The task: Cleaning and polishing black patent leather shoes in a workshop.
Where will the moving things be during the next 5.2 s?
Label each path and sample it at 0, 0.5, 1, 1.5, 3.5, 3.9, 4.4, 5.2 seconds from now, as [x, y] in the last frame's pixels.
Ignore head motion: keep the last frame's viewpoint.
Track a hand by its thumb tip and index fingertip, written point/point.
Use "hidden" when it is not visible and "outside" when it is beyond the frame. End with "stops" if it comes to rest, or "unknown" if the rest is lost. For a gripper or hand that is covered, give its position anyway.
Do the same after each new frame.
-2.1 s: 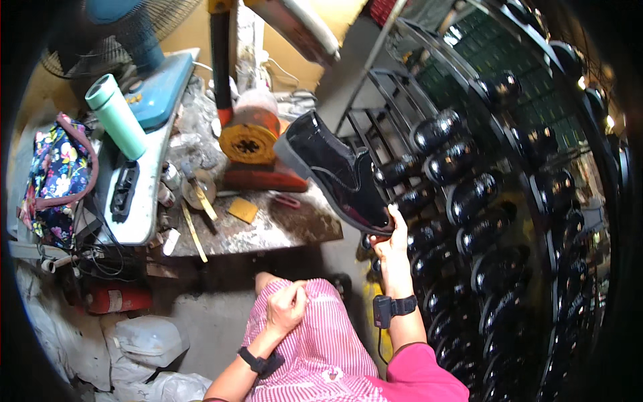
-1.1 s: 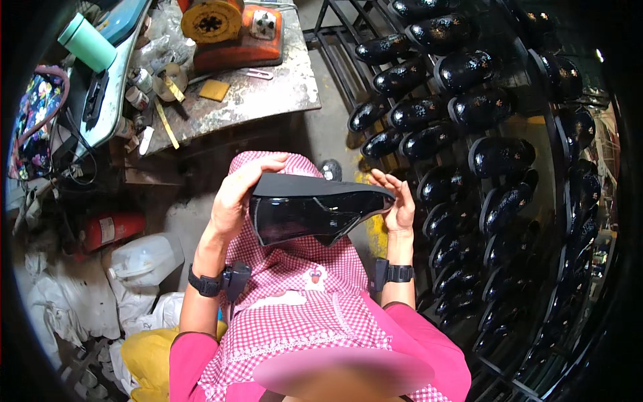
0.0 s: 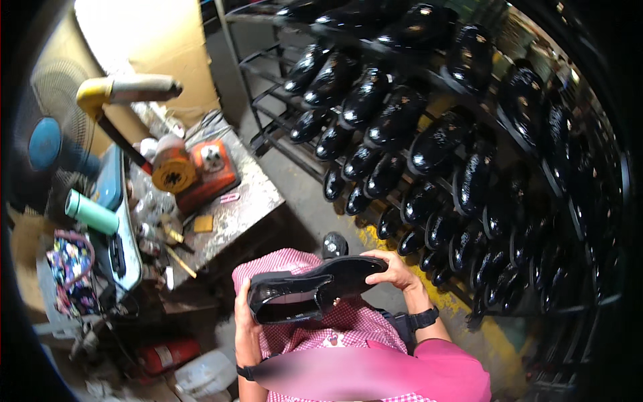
black patent leather loafer: [313, 288] [409, 281] [443, 314] [466, 280] hidden hidden hidden hidden
black patent leather loafer: hidden hidden hidden hidden [412, 290] [329, 266] [290, 256] [228, 128]
left hand: [244, 281]/[263, 279] [322, 267]/[330, 268] [347, 274]/[346, 268] [348, 274]/[348, 268] [345, 269]/[346, 263] [262, 257]/[284, 248] [223, 266]/[248, 254] [261, 271]/[272, 268]
right hand: [368, 282]/[360, 258] [443, 294]/[436, 286] [446, 333]/[442, 332] [472, 300]/[469, 296] [441, 312]/[436, 304] [395, 266]/[382, 242] [356, 239]/[341, 234] [274, 113]/[270, 120]

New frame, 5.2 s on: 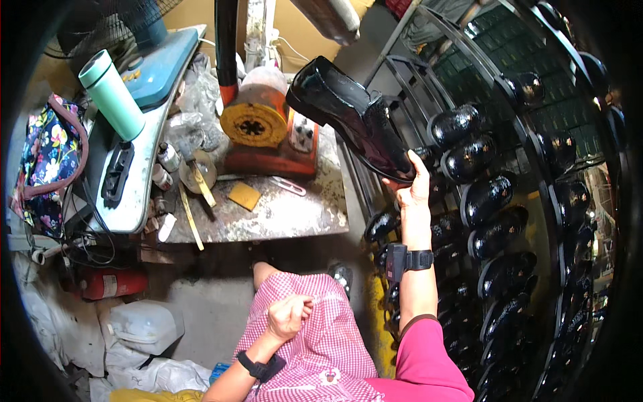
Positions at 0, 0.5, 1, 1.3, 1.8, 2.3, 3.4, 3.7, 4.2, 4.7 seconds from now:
black patent leather loafer: [352, 121] [337, 81] [339, 86] [341, 129] [344, 100] [353, 101] [334, 332] [324, 339] [311, 319] [300, 321]
left hand: [299, 301]/[308, 299] [304, 301]/[312, 300] [305, 302]/[311, 301] [303, 301]/[311, 300] [303, 300]/[311, 299] [302, 297]/[310, 297] [295, 326]/[312, 316] [266, 327]/[286, 321] [218, 319]/[223, 295] [239, 318]/[248, 315]
right hand: [413, 151]/[400, 150] [402, 109]/[390, 110] [402, 117]/[391, 118] [408, 161]/[394, 158] [393, 135]/[382, 137] [389, 140]/[375, 131] [404, 311]/[391, 306] [397, 323]/[383, 307] [370, 338]/[378, 307] [341, 344]/[358, 320]

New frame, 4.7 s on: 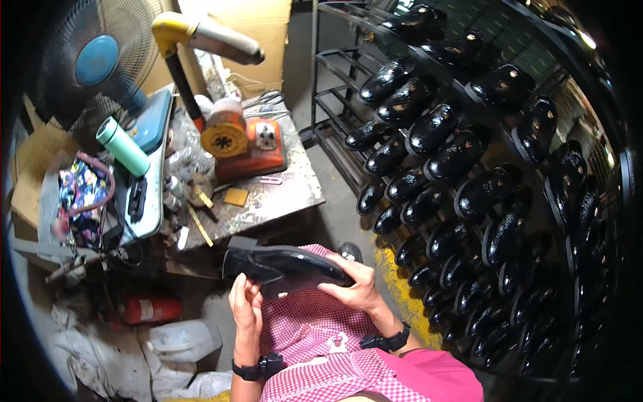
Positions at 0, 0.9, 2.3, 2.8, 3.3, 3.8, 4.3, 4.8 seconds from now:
black patent leather loafer: [284, 268] [275, 276] [272, 282] [268, 288] [276, 276] [264, 281] [261, 284] [214, 300]
left hand: [239, 278]/[247, 275] [254, 278]/[244, 266] [264, 282]/[242, 268] [241, 280]/[232, 270] [274, 286]/[252, 270] [256, 280]/[247, 272] [253, 284]/[250, 275] [195, 303]/[190, 301]
right hand: [324, 284]/[330, 257] [337, 280]/[334, 262] [319, 305]/[317, 275] [309, 305]/[310, 274] [322, 299]/[322, 270] [315, 304]/[312, 274] [313, 304]/[310, 275] [273, 239]/[271, 206]

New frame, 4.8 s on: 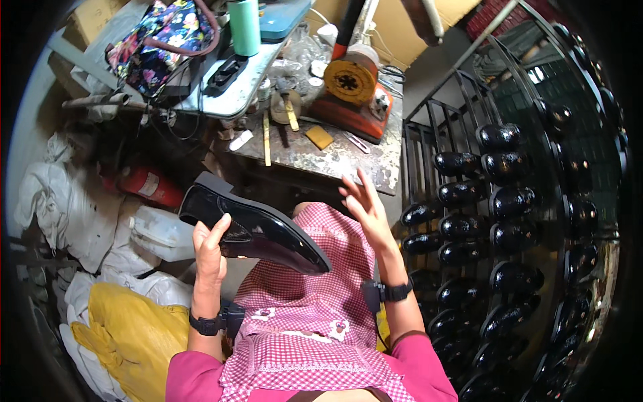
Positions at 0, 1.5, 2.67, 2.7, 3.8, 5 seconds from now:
black patent leather loafer: [253, 227] [231, 252] [233, 258] [232, 258] [320, 272] [330, 286]
small wooden-handled brush: [289, 111] [290, 253] [297, 99] [297, 99] [290, 103] [290, 103]
left hand: [230, 219]/[225, 213] [214, 233]/[224, 242] [204, 235]/[213, 242] [204, 235]/[212, 241] [262, 233]/[279, 233] [274, 259]/[284, 263]
right hand: [348, 202]/[361, 171] [325, 249]/[322, 241] [296, 113]/[300, 119] [296, 114]/[300, 122] [363, 299]/[371, 270] [380, 308]/[378, 288]

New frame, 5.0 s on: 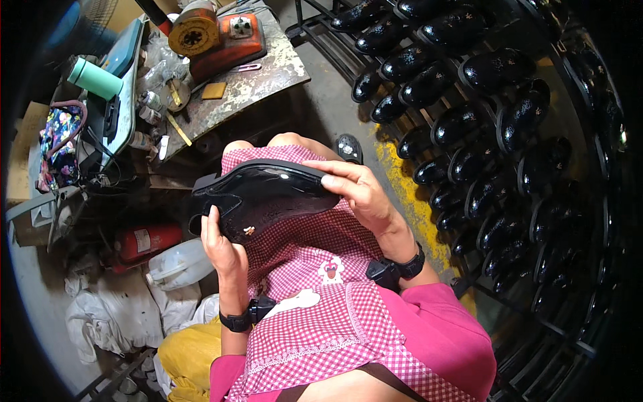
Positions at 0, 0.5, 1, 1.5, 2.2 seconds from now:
black patent leather loafer: [264, 196] [263, 191] [251, 138] [245, 52] [221, 4]
left hand: [213, 209]/[220, 206] [231, 208]/[235, 196] [217, 162]/[220, 151] [232, 65]/[232, 58] [212, 1]/outside
right hand: [325, 182]/[309, 164] [320, 160]/[308, 159] [342, 160]/[332, 163] [302, 177]/[301, 179] [302, 171]/[303, 172]

